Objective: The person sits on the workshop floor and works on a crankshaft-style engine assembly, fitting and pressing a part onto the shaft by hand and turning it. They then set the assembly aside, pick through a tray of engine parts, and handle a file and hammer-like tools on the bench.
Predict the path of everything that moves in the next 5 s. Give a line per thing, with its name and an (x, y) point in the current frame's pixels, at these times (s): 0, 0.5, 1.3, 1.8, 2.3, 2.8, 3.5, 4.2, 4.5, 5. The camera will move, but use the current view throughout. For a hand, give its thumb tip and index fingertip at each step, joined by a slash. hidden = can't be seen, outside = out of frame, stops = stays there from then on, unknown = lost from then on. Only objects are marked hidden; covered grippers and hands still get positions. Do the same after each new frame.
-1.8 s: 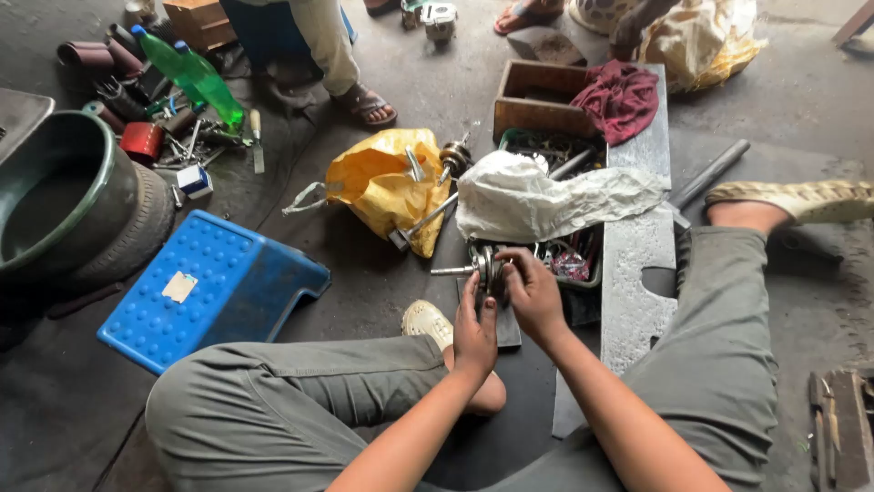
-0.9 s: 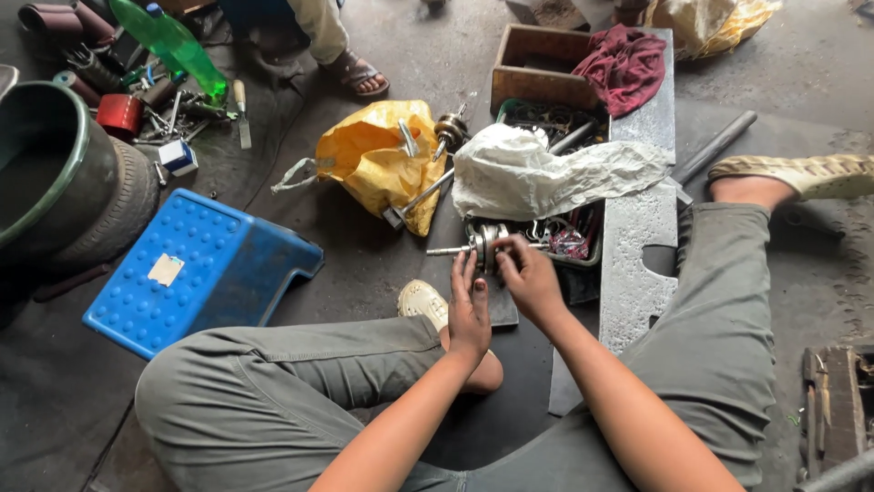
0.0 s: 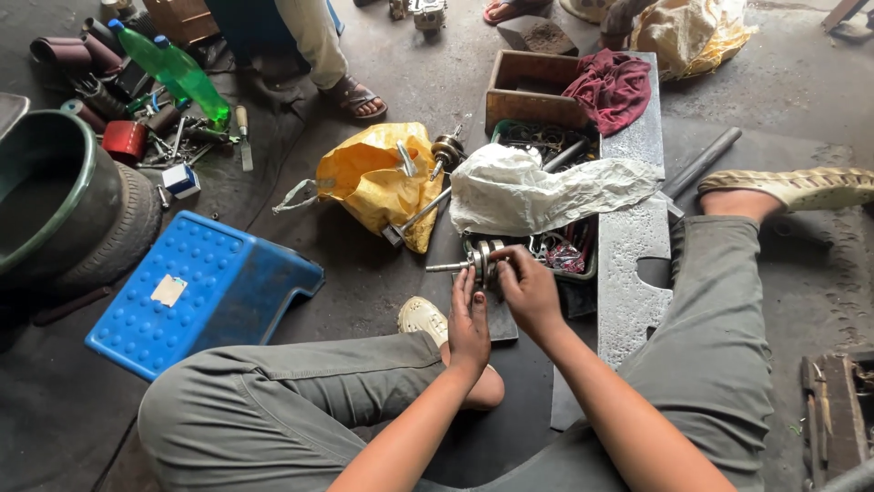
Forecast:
left hand: (481, 295)/(463, 270) (480, 295)/(463, 273) (480, 291)/(464, 268) (477, 292)/(462, 269) (476, 290)/(464, 267) (476, 292)/(463, 269) (470, 288)/(473, 255) (473, 283)/(473, 255) (471, 284)/(470, 259) (443, 285)/(442, 266)
right hand: (501, 263)/(495, 258) (501, 264)/(495, 259) (501, 264)/(496, 256) (498, 270)/(494, 261) (496, 267)/(491, 260) (495, 269)/(491, 263) (534, 262)/(529, 261) (542, 253)/(544, 283) (543, 254)/(539, 272) (549, 262)/(546, 263)

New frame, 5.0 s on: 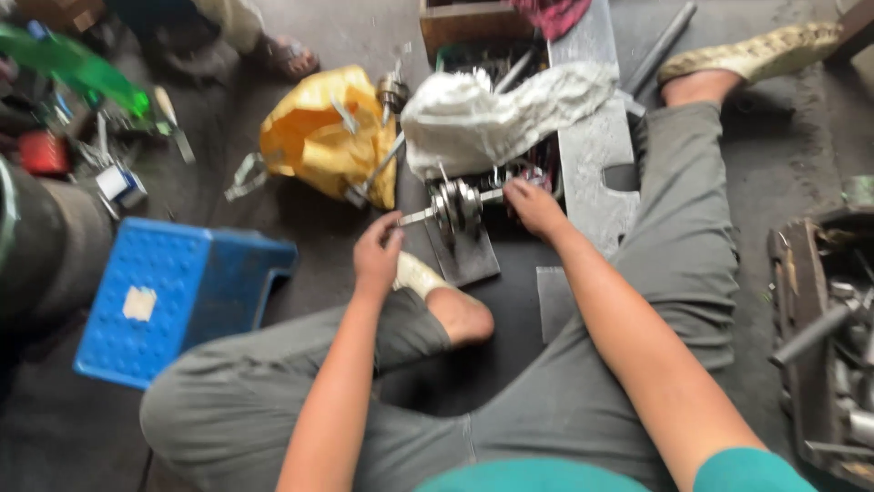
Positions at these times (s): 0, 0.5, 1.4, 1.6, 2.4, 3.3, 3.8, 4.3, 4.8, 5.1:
steel crankshaft with connecting rod: (456, 205) (454, 204) (455, 215) stops
left hand: (402, 233)/(397, 214) (394, 222)/(396, 224) (401, 231)/(403, 232) (396, 226)/(405, 245) (393, 229)/(396, 240) (394, 238)/(395, 235) (394, 232)/(394, 244) (391, 231)/(394, 239) (386, 229)/(390, 251) (390, 237)/(390, 237)
right hand: (508, 189)/(506, 190) (508, 184)/(504, 190) (506, 186)/(512, 217) (496, 202)/(490, 209) (506, 189)/(515, 219) (510, 187)/(516, 218) (507, 190)/(509, 219) (501, 197)/(498, 219) (501, 199)/(503, 219) (502, 195)/(509, 222)

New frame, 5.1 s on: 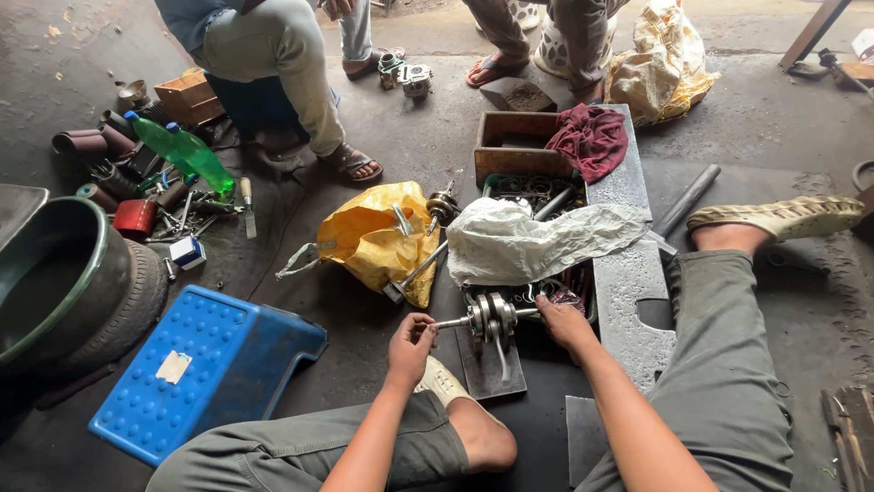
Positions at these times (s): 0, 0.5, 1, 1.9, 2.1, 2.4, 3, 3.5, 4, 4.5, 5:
right hand: (537, 300)/(543, 325) (536, 297)/(545, 325) (539, 295)/(542, 322) (538, 301)/(541, 326) (534, 306)/(532, 319) (541, 296)/(542, 328) (552, 297)/(555, 327) (514, 350)/(513, 354) (494, 362)/(498, 355) (497, 348)/(502, 357) (499, 332)/(493, 329)

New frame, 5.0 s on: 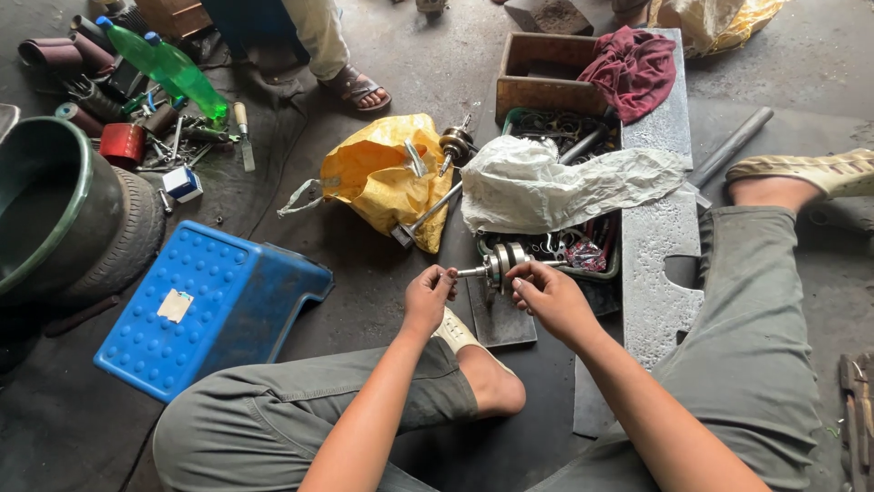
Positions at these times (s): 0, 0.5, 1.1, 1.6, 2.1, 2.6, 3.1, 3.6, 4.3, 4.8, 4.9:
left hand: (456, 270)/(453, 285) (464, 278)/(461, 269) (455, 274)/(454, 265) (450, 272)/(451, 264) (447, 270)/(448, 263) (451, 268)/(451, 259) (458, 268)/(461, 262) (493, 273)/(484, 253) (485, 270)/(490, 267) (503, 269)/(489, 252) (503, 269)/(489, 251)
right hand: (517, 282)/(511, 278) (518, 259)/(511, 254) (519, 253)/(513, 245) (525, 252)/(518, 248) (526, 255)/(521, 250) (528, 260)/(521, 252) (524, 260)/(520, 255) (518, 270)/(513, 261) (523, 251)/(517, 244) (515, 269)/(511, 262) (519, 264)/(513, 258)

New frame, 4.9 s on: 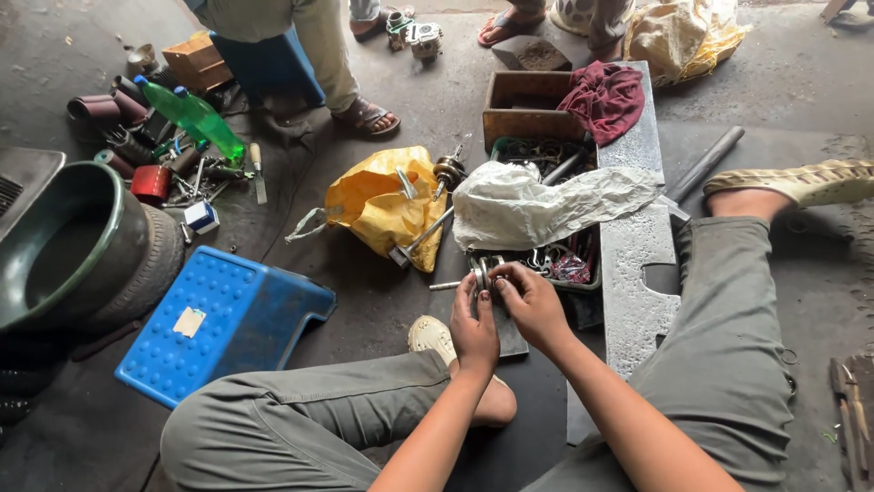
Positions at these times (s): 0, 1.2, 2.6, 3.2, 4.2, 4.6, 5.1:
right hand: (499, 286)/(494, 281) (507, 273)/(505, 268) (495, 347)/(502, 354) (477, 313)/(491, 302) (480, 321)/(492, 310) (501, 295)/(500, 284) (498, 296)/(494, 289)

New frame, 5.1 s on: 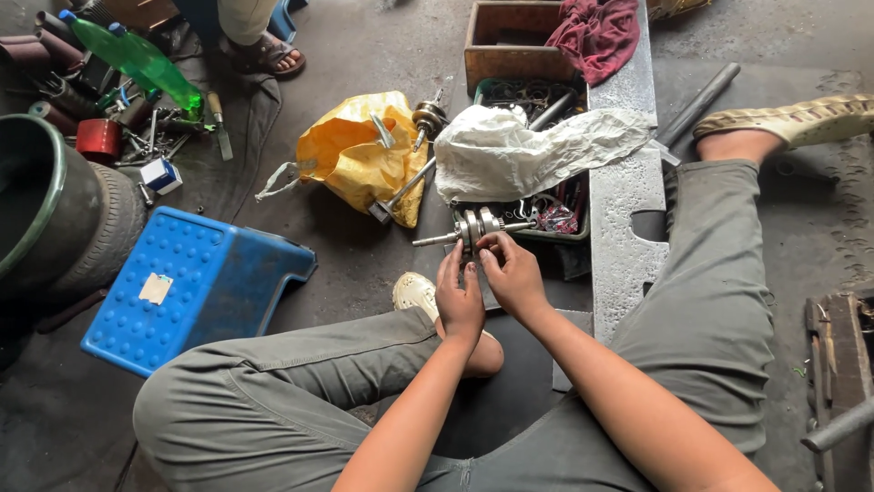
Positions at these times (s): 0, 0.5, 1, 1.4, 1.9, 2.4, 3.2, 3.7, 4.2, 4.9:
right hand: (485, 252)/(482, 245) (485, 243)/(485, 240) (490, 241)/(485, 235) (492, 244)/(485, 240) (472, 293)/(471, 276) (476, 297)/(477, 290) (482, 239)/(474, 238) (478, 235)/(471, 232) stops

